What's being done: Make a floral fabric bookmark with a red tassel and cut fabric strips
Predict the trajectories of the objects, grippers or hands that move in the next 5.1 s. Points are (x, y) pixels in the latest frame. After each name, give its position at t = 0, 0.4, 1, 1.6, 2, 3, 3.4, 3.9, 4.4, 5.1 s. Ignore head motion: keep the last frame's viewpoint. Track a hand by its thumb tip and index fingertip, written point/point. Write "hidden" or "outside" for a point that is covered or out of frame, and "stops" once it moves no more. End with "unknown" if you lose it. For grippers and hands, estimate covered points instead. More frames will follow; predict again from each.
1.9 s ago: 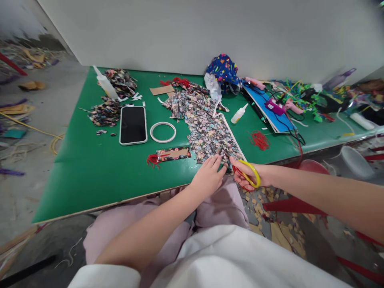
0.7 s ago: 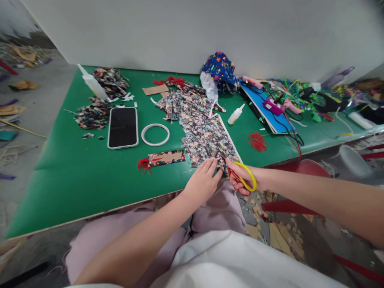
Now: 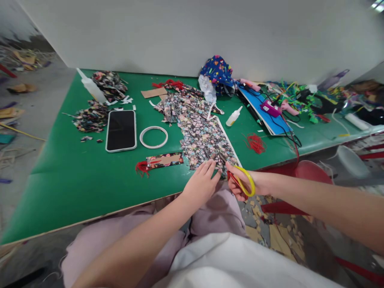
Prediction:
scissors with red and yellow handles: (234, 174) (236, 175) (240, 163) (239, 158) (239, 157) (238, 148) stops
left hand: (217, 184)/(221, 170) (217, 184)/(221, 170) (217, 184)/(221, 170) (216, 184)/(221, 170) (217, 184)/(221, 170) (217, 182)/(221, 170) (226, 188)/(226, 166) stops
right hand: (228, 160)/(235, 186) (224, 166)/(234, 188) (231, 164)/(238, 172) (232, 163)/(240, 167) (231, 162)/(241, 167) (235, 155)/(244, 154) (234, 155)/(244, 154) (233, 157)/(246, 153) (232, 159)/(246, 151) (241, 157)/(233, 145)

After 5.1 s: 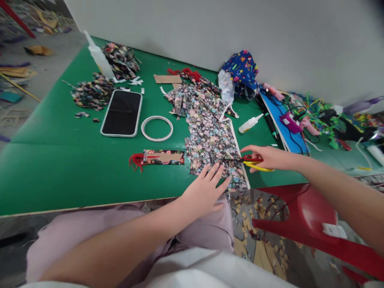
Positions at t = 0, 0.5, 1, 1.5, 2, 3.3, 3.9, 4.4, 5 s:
scissors with red and yellow handles: (246, 162) (247, 162) (246, 161) (245, 160) (244, 160) (242, 163) (239, 163) stops
right hand: (249, 171)/(242, 155) (249, 176)/(241, 160) (246, 173)/(239, 160) (243, 168)/(241, 163) (240, 168)/(243, 164) (237, 176)/(237, 162) (230, 171)/(236, 160) (232, 172)/(238, 160) (232, 175)/(236, 158)

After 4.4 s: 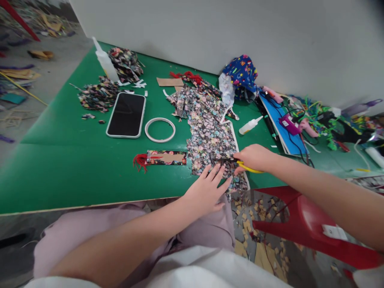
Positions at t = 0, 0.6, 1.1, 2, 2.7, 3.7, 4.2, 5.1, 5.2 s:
scissors with red and yellow handles: (239, 162) (237, 163) (235, 163) (234, 163) (233, 163) (232, 162) stops
right hand: (233, 172)/(239, 161) (233, 176)/(237, 159) (231, 176)/(233, 157) (230, 174)/(234, 157) (230, 175)/(232, 157) (227, 171)/(233, 159) (227, 177)/(229, 159) (226, 173)/(228, 156) (225, 171)/(227, 156)

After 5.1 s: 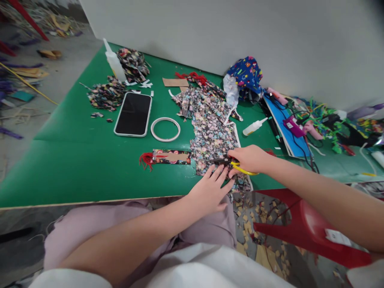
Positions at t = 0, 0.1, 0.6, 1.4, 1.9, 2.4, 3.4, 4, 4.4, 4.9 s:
scissors with red and yellow handles: (233, 164) (233, 163) (232, 164) (229, 165) (229, 164) (229, 162) (229, 161) (228, 161) (228, 159) (225, 162)
right hand: (229, 173)/(231, 157) (229, 172)/(231, 156) (229, 170)/(234, 159) (226, 173)/(227, 156) (226, 171)/(226, 157) (225, 166)/(227, 157) (227, 165)/(226, 152) (227, 164)/(228, 154) (227, 167)/(228, 152) (224, 165)/(226, 156)

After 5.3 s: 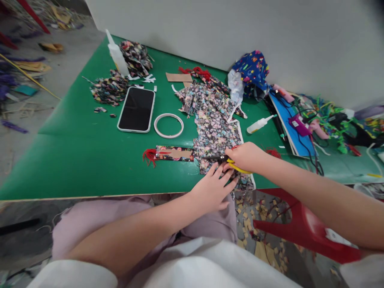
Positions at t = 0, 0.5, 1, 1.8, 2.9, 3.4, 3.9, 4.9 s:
right hand: (227, 161)/(231, 156) (225, 166)/(230, 154) (227, 162)/(228, 154) (227, 159)/(230, 152) (227, 159)/(227, 155) (228, 161)/(229, 153) (225, 163)/(225, 154) (229, 153)/(228, 151)

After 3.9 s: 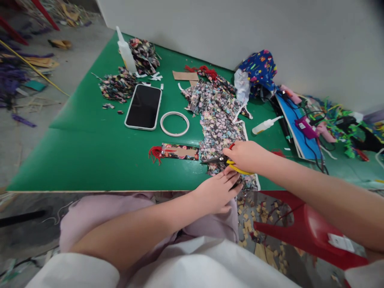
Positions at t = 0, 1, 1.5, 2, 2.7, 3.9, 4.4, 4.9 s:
scissors with red and yellow handles: (227, 160) (230, 154) (230, 155) (228, 158) (238, 156) (227, 112) (238, 151) (266, 96)
large floral fabric sheet: (220, 130) (220, 130) (220, 130) (220, 130) (220, 130) (220, 112) (222, 113) (219, 101)
small floral fabric strip: hidden hidden hidden hidden hidden (214, 161) (199, 144) (223, 119)
left hand: (233, 208)/(242, 185) (235, 206)/(240, 187) (237, 213)/(243, 193) (237, 213)/(242, 193) (237, 214)/(242, 195) (224, 180)/(226, 170) (205, 133)/(199, 125) (217, 133)/(223, 109)
right hand: (229, 163)/(229, 155) (234, 153)/(233, 151) (225, 166)/(229, 147) (225, 171)/(229, 151) (227, 161)/(230, 151) (225, 108)/(226, 103) (238, 150)/(231, 145) (263, 102)/(266, 91)

